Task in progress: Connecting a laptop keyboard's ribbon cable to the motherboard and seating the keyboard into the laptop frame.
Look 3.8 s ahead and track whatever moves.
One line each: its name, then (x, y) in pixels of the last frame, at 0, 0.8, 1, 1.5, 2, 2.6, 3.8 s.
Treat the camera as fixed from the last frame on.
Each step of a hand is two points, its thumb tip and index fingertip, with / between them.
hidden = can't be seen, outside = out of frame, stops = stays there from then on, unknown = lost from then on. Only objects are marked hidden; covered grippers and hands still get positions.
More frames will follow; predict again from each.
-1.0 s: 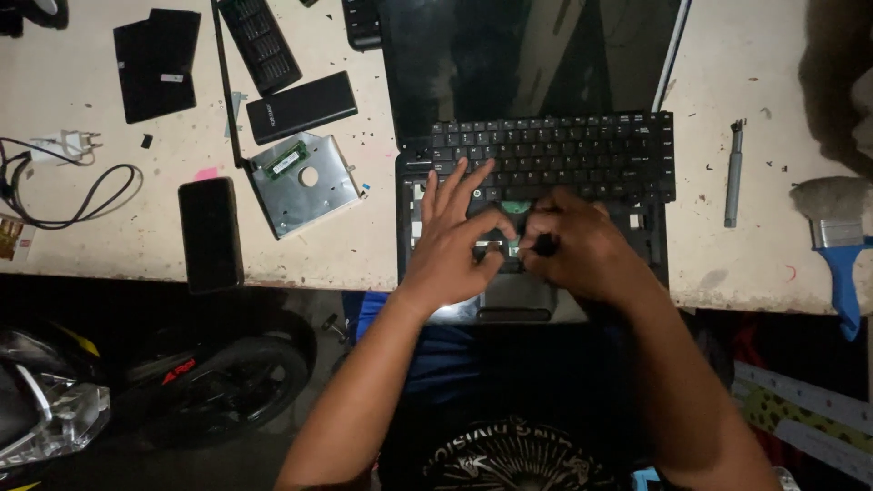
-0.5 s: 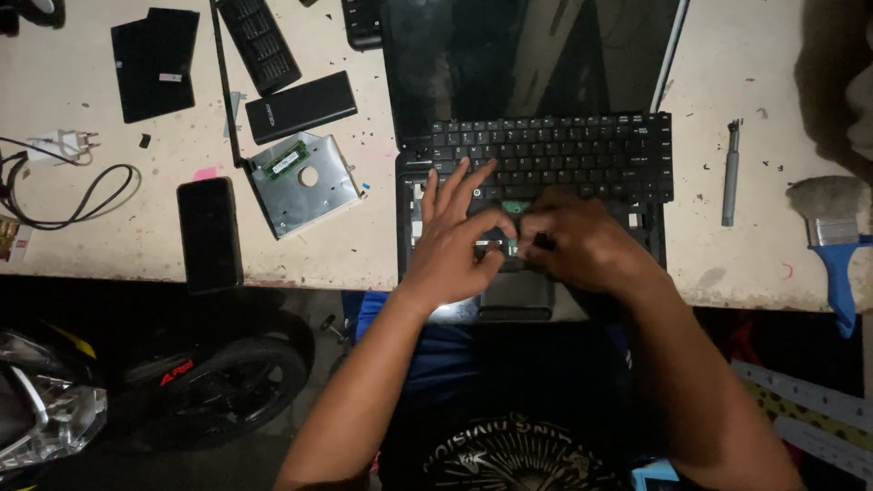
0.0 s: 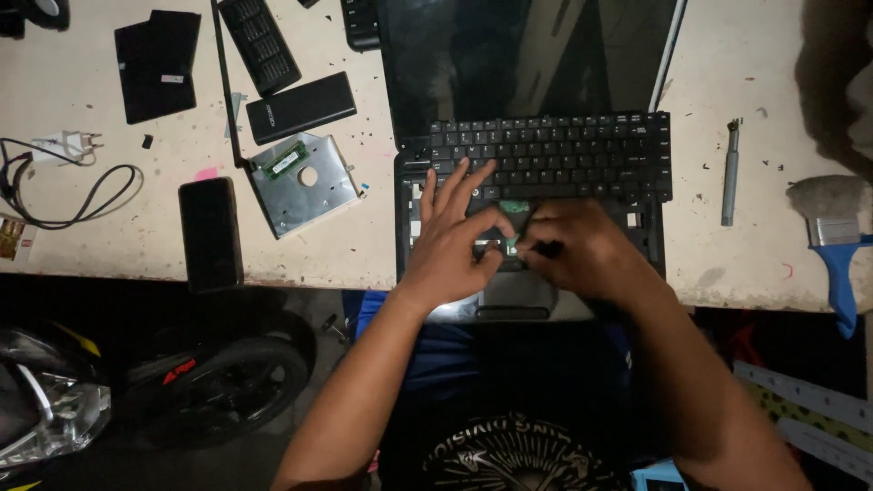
left hand: (495, 250)/(508, 239) (497, 249)/(509, 239) (496, 249)/(509, 236) (508, 247)/(504, 216) (502, 238)/(500, 211) (436, 213)/(435, 214) (434, 242)/(411, 190)
right hand: (518, 254)/(526, 256) (520, 248)/(527, 246) (514, 246)/(527, 238) (520, 262)/(537, 231) (551, 247)/(556, 237) (626, 189)/(677, 135) (630, 192)/(669, 147)

